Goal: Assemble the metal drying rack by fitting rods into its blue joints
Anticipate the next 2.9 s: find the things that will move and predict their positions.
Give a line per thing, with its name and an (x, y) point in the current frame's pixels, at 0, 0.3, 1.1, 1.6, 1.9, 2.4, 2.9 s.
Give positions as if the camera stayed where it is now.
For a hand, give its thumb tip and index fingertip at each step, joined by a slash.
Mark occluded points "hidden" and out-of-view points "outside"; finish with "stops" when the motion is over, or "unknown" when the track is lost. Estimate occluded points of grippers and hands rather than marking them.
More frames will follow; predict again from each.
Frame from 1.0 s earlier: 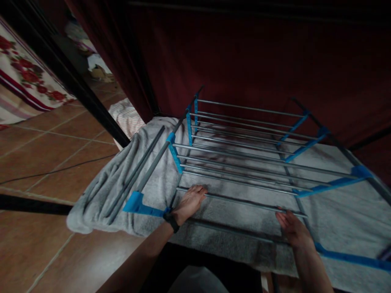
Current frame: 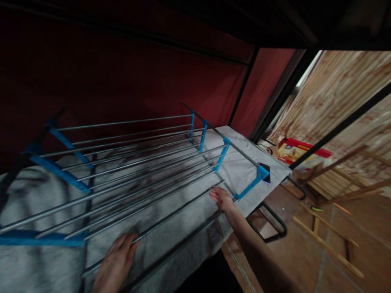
left hand: (135, 243)/(138, 239) (136, 241)/(138, 237) (133, 240)/(137, 234) (135, 239)/(138, 235) (136, 241)/(140, 237) (133, 244)/(141, 235) (131, 250)/(142, 237)

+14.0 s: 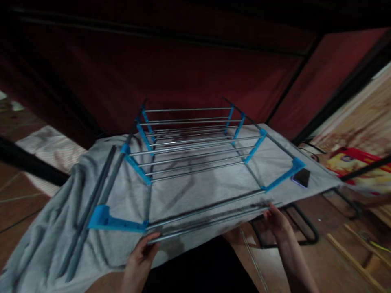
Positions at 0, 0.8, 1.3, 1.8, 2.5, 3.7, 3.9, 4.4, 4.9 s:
thin silver metal rod: (217, 221) (211, 215) (213, 213) (211, 215) (220, 214) (215, 216) stops
right hand: (267, 205)/(270, 208) (255, 195)/(257, 195) (258, 195)/(259, 198) (258, 197)/(260, 199) (260, 200)/(261, 198) (261, 201)/(263, 201) stops

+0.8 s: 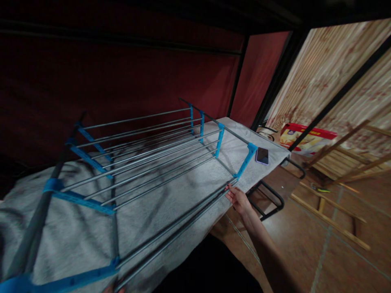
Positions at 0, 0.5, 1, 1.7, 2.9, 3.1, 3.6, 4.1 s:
thin silver metal rod: (192, 221) (194, 218) (191, 222) (200, 216) (196, 221) stops
right hand: (228, 186)/(230, 186) (231, 185)/(232, 187) (231, 187)/(234, 188) (235, 189)/(235, 186) stops

